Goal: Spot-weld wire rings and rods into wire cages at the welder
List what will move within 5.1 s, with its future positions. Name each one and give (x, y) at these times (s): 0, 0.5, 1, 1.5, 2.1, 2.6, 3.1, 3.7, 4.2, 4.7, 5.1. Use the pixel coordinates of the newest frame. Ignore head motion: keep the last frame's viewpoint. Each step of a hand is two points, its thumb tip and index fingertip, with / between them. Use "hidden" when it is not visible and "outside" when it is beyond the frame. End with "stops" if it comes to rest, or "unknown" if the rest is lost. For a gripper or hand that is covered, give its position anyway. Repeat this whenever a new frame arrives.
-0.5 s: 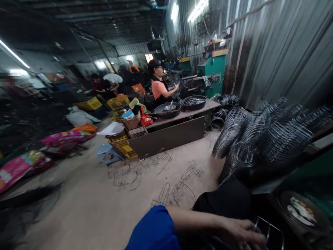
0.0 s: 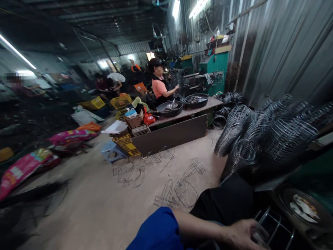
wire cage frame: (300, 235) outside outside outside outside outside outside outside outside outside outside

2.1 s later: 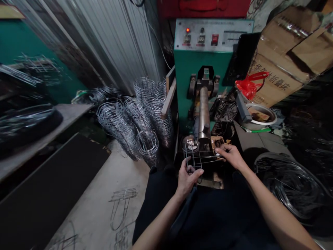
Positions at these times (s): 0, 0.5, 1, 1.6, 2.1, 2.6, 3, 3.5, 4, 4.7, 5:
wire cage frame: (199, 156) (200, 156) (199, 157) (197, 153) (198, 152) (204, 163) (208, 222) (208, 220) (205, 231) (204, 229) (208, 227)
left hand: (202, 169)/(191, 158) (202, 168)/(191, 157) (203, 170)/(190, 157) (201, 163)/(190, 153) (201, 160)/(190, 151) (204, 176)/(193, 165) (176, 219)/(175, 214) (202, 176)/(205, 173) (195, 182)/(195, 184) (193, 181)/(191, 185) (198, 184)/(194, 186)
right hand: (216, 149)/(224, 155) (216, 148)/(223, 154) (216, 155)/(219, 160) (213, 148)/(218, 154) (213, 147)/(218, 153) (230, 158)/(230, 154) (225, 181)/(226, 187) (225, 185)/(220, 174) (218, 188)/(215, 184) (213, 184)/(209, 182) (214, 186)/(211, 182)

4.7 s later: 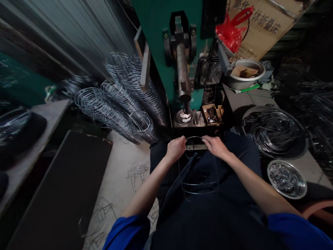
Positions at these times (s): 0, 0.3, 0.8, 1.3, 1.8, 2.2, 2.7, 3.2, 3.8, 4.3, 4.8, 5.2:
wire cage frame: (199, 171) (201, 169) (210, 172) (205, 176) (209, 176) (210, 174) (209, 174) (210, 174) (209, 173) (210, 175) (209, 172) (208, 172)
left hand: (185, 141)/(185, 145) (189, 142)/(186, 145) (204, 141)/(203, 145) (193, 183)/(187, 188) (196, 179)/(189, 186) (196, 175)/(189, 183) (195, 176)/(188, 184) (195, 175)/(187, 183) (194, 177)/(185, 184) (195, 177)/(188, 184) (194, 174)/(186, 182) (192, 175)/(187, 181)
right hand: (203, 140)/(200, 140) (204, 141)/(202, 140) (201, 138)/(203, 140) (195, 143)/(194, 142) (202, 142)/(199, 143) (205, 142)/(199, 141) (204, 144)/(204, 146) (207, 151)/(208, 148) (218, 152)/(213, 152) (206, 145)/(204, 145) (208, 145)/(199, 138) (204, 138)/(198, 139)

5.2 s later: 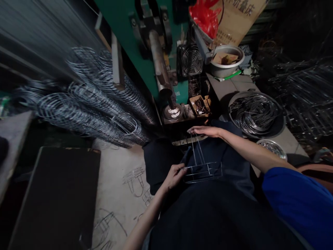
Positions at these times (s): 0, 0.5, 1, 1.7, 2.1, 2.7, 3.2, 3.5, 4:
wire cage frame: (202, 163) (194, 165) (199, 160) (191, 159) (191, 156) (195, 163) (195, 162) (194, 161) (192, 160)
left hand: (187, 169)/(182, 176) (168, 164)/(176, 173) (173, 150)/(176, 145) (175, 143)/(177, 141) (176, 135)/(176, 130) (177, 139)/(179, 135) (175, 147)/(177, 144) (176, 144)/(177, 139) (175, 138)/(177, 135)
right hand: (194, 131)/(188, 132) (190, 139)/(188, 139) (197, 132)/(193, 130) (201, 132)/(199, 137) (198, 130)/(194, 125) (199, 135)/(193, 129) (200, 134)/(193, 130) (199, 135)/(194, 130) (194, 134)/(191, 131)

